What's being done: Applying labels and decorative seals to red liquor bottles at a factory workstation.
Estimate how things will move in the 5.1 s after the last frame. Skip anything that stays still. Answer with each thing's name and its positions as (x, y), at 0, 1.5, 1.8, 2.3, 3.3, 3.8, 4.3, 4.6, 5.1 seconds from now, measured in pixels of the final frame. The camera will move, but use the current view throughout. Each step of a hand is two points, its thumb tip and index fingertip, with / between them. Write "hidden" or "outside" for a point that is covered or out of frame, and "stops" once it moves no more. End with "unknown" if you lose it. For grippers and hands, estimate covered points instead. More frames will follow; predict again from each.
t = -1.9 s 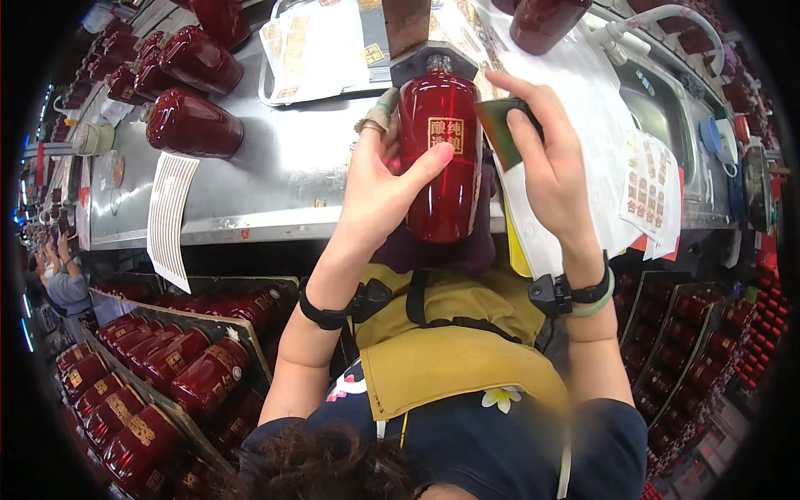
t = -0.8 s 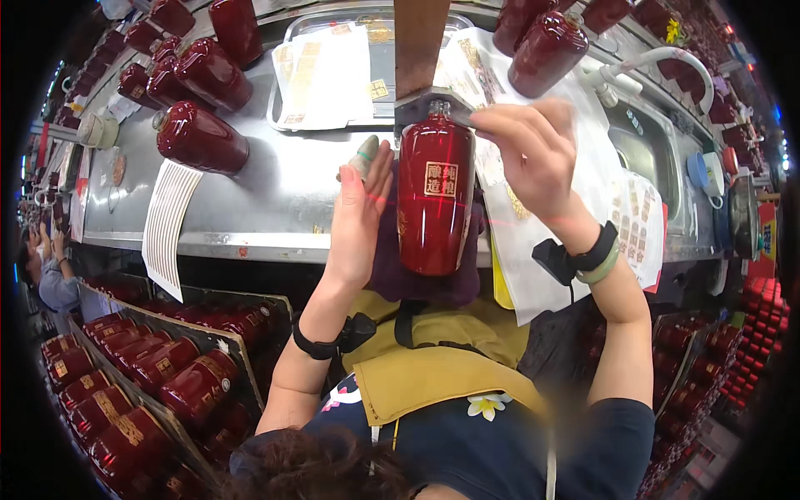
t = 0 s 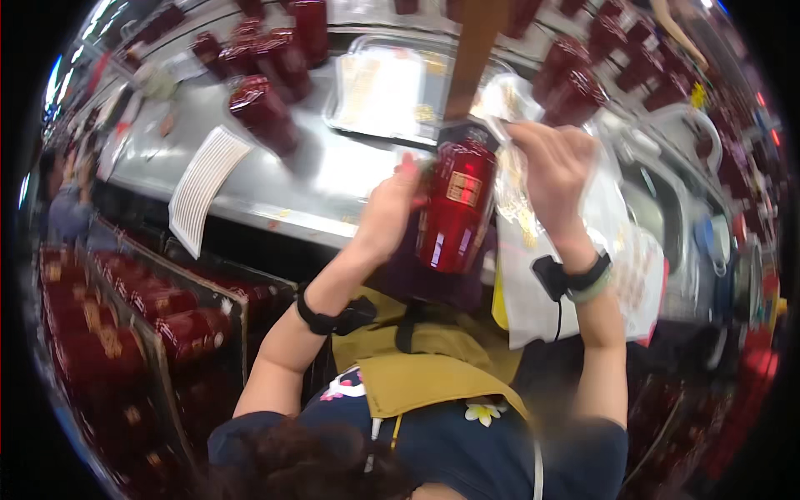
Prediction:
red liquor bottle: (458, 200) (198, 82) stops
red liquor bottle: (262, 115) (262, 115) (262, 115) (292, 117) (452, 201) (450, 205) (456, 204) stops
dark green squeegee card: (500, 130) (546, 227) (510, 215) (550, 269) (510, 262) (554, 236) (594, 211) (615, 196) (575, 220)
gold character label decal: hidden hidden hidden hidden hidden hidden (627, 197) (582, 187) (519, 196)
left hand: (404, 155)/(435, 168) (199, 69)/(172, 93) (173, 71)/(182, 76) (309, 109)/(283, 93) (465, 215)/(453, 181) (454, 213)/(442, 184) (463, 231)/(432, 159) (476, 233)/(450, 174) (465, 230)/(443, 161)
right hand: (521, 144)/(515, 131) (549, 224)/(554, 215) (523, 214)/(520, 200) (495, 269)/(526, 239) (488, 273)/(500, 236) (618, 225)/(623, 226) (629, 192)/(634, 193) (594, 181)/(602, 181) (537, 202)/(550, 197)

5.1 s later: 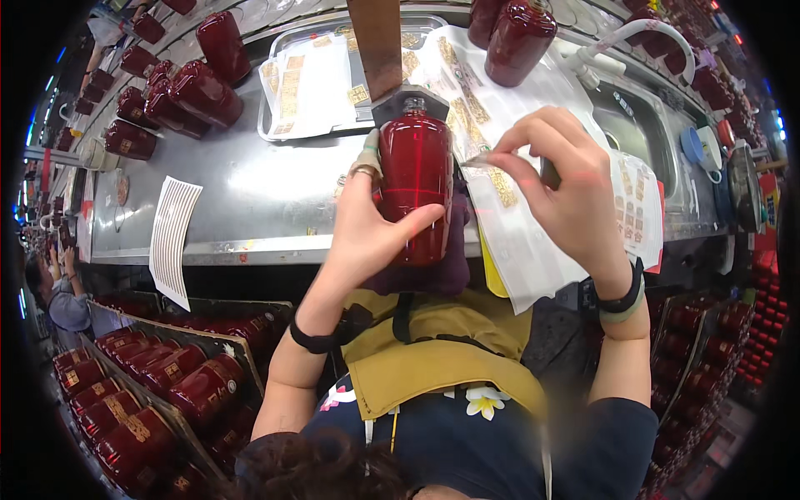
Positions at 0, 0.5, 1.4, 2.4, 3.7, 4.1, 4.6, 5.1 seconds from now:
dark green squeegee card: (550, 172) (470, 143) (470, 137) (472, 139) (470, 166) (432, 136) (459, 90) (464, 188)
gold character label decal: (476, 160) (428, 178) (419, 169) stops
left hand: (430, 209)/(387, 140) (405, 166)/(399, 130) (427, 189)/(400, 139) (426, 190)/(398, 139) (408, 167)/(390, 139) (424, 178)/(390, 136) (405, 171)/(387, 134) (410, 191)/(386, 146)
right hand: (499, 161)/(513, 153) (432, 150)/(443, 140) (419, 135)/(434, 125) (424, 132)/(437, 122) (438, 161)/(449, 128) (458, 133)/(434, 113) (462, 94)/(448, 76) (429, 202)/(454, 130)

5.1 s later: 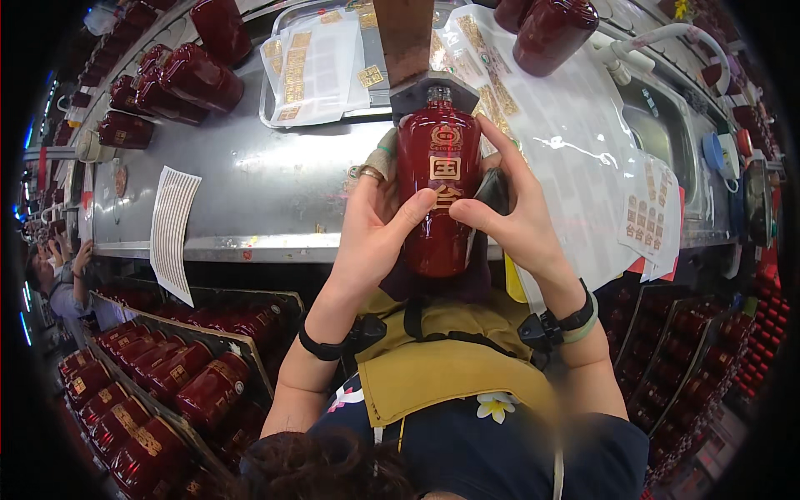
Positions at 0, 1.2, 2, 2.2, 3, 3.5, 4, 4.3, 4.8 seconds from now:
dark green squeegee card: (492, 190) (521, 189) (523, 135) (503, 161) (429, 251) (520, 130) hidden hidden hidden
gold band decal with green seal: (481, 52) (481, 52) (481, 52) (481, 52) (481, 52) (498, 71) (556, 114) (580, 118) (587, 116)
left hand: (433, 192)/(405, 136) (450, 254)/(446, 180) (444, 180)/(437, 121) (349, 136)/(368, 96) (344, 160)/(388, 140) (449, 190)/(416, 141) (450, 191)/(415, 140) (444, 193)/(412, 142) (442, 190)/(411, 138)
right hand: (453, 205)/(483, 122) (519, 197)/(534, 183) (529, 142)/(538, 120) (427, 253)/(406, 246) (461, 263)/(448, 266) (527, 136)/(505, 106) (612, 165)/(590, 151) (645, 120)/(641, 121) (604, 122)/(621, 127)

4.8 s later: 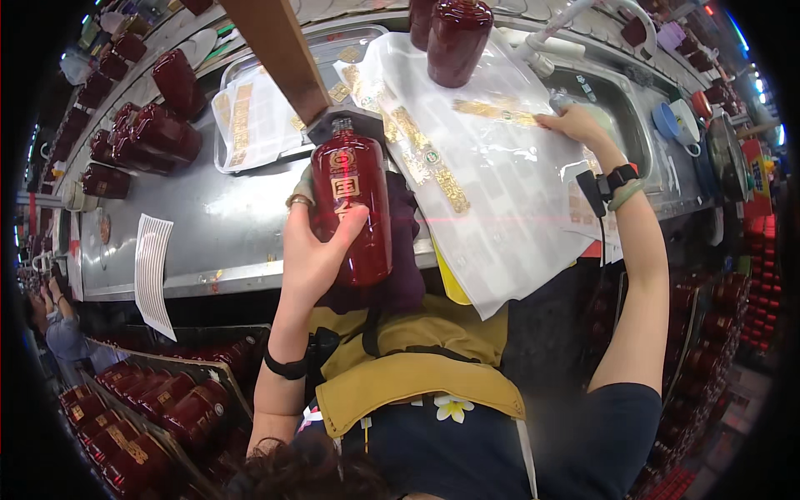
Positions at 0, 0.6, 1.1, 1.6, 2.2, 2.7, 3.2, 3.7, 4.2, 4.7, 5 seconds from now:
red liquor bottle: (352, 206) (341, 222) (341, 222) (341, 222) (341, 222) (341, 222) (341, 222) (341, 222) (338, 215) stops
dark green squeegee card: hidden (552, 122) (455, 180) (437, 224) (434, 221) (432, 221) (432, 220) (432, 220) (448, 194) (347, 226) (373, 178)
gold band decal with green seal: (502, 114) (486, 209) (365, 210) (352, 242) (352, 239) (353, 239) (353, 239) (355, 238) (355, 237) (340, 248) (348, 239)
left hand: (359, 209)/(331, 168) (468, 129)/(458, 51) (341, 171)/(322, 129) (319, 236)/(307, 204) (308, 231)/(316, 208) (329, 237)/(321, 209) (328, 236)/(320, 208) (330, 237)/(320, 209) (358, 245)/(304, 188) (364, 247)/(319, 189) (362, 242)/(317, 182)
right hand: (537, 117)/(557, 119) (534, 105)/(512, 82) (412, 200)/(410, 194) (398, 233)/(408, 228) (398, 225)/(406, 221) (396, 223)/(404, 219) (397, 223)/(405, 219) (397, 223)/(405, 217) (439, 185)/(445, 155) (369, 235)/(338, 212) (383, 172)/(361, 160)

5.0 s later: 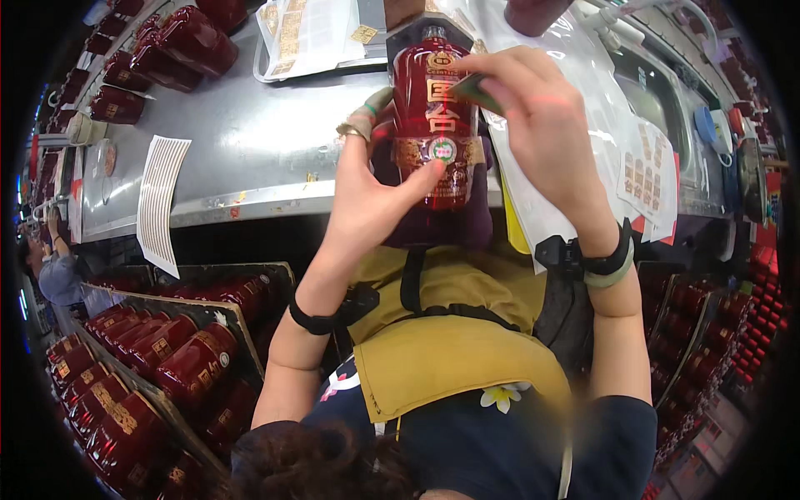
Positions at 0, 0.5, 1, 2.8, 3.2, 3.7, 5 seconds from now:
dark green squeegee card: (478, 91) (502, 155) (503, 152) (518, 146) (487, 155) (499, 179) (504, 158)
left hand: (442, 164)/(394, 93) (422, 168)/(389, 104) (425, 168)/(391, 102) (471, 222)/(475, 186) (435, 233)/(415, 179) (428, 227)/(404, 147) (433, 203)/(405, 136)
right hand: (490, 88)/(468, 70) (457, 176)/(471, 118) (476, 162)/(487, 108) (523, 138)/(538, 110) (494, 142)/(508, 122) (497, 190)/(494, 168) (459, 160)/(474, 111)

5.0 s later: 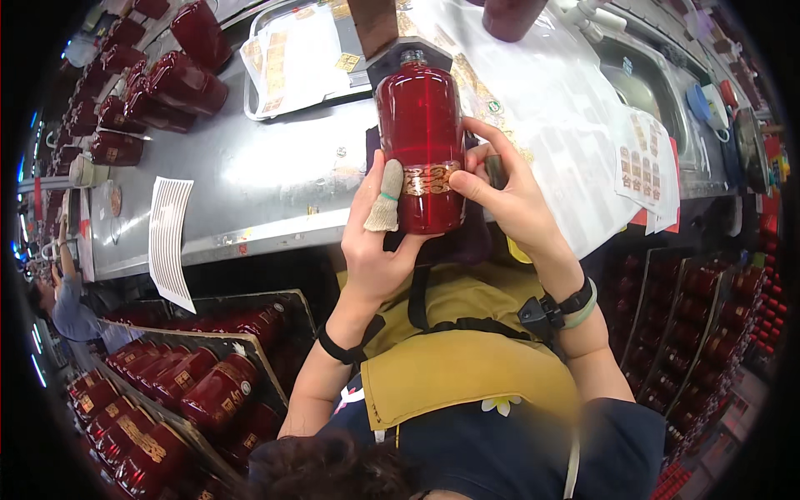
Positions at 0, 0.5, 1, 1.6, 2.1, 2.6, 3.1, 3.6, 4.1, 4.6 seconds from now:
red liquor bottle: (421, 146) (431, 142) (417, 137) (412, 146) (401, 132) (405, 131) (414, 135) (420, 145) stops
dark green squeegee card: (495, 170) (500, 170) (463, 133) (482, 153) hidden hidden hidden (420, 153) (506, 118) (426, 191)
gold band decal with green seal: (429, 180) (433, 178) (410, 171) (399, 170) (397, 172) (395, 173) (401, 176) (407, 179) (454, 176) (427, 172)
left hand: (431, 222)/(394, 161) (426, 222)/(395, 164) (445, 220)/(446, 160) (424, 216)/(390, 155) (418, 207)/(365, 147) (417, 204)/(365, 145) (430, 215)/(368, 154) (439, 222)/(366, 151) (424, 218)/(388, 158) (424, 225)/(388, 159)
right hand: (449, 179)/(460, 126) (446, 181)/(458, 123) (469, 138)/(462, 115) (479, 150)/(488, 136) (444, 206)/(437, 195) (417, 239)/(421, 228) (443, 194)/(430, 174) (449, 179)/(446, 164) (503, 128)/(509, 110) (455, 201)/(449, 191)

